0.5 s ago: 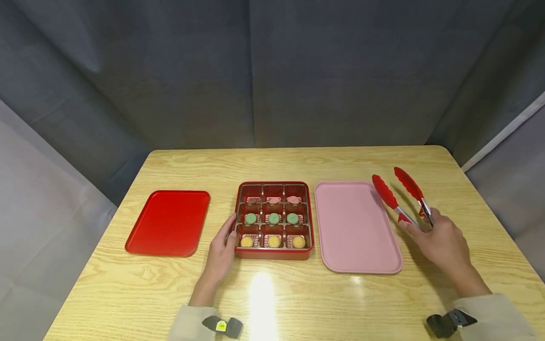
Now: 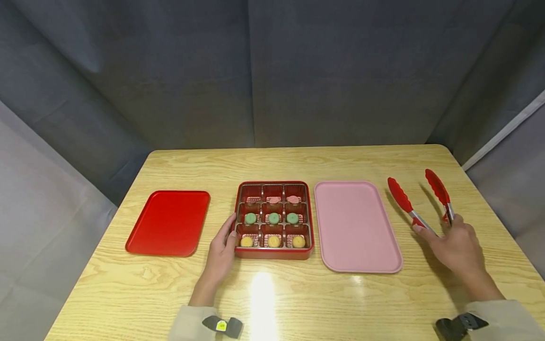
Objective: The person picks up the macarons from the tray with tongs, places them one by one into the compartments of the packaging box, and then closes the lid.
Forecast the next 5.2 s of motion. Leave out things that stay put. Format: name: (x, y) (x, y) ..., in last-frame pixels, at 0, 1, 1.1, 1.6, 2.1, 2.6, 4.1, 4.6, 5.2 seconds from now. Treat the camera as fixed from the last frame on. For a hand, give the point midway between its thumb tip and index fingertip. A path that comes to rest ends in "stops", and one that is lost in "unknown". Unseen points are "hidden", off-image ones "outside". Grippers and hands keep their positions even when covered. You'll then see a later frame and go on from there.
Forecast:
left hand: (244, 220) (244, 221) (244, 220) (243, 218) (203, 198) (161, 202) (156, 218) (155, 219) (155, 214)
right hand: (435, 225) (438, 231) (438, 231) (432, 208) (345, 190) (263, 196) (210, 229) (206, 232) (209, 225)

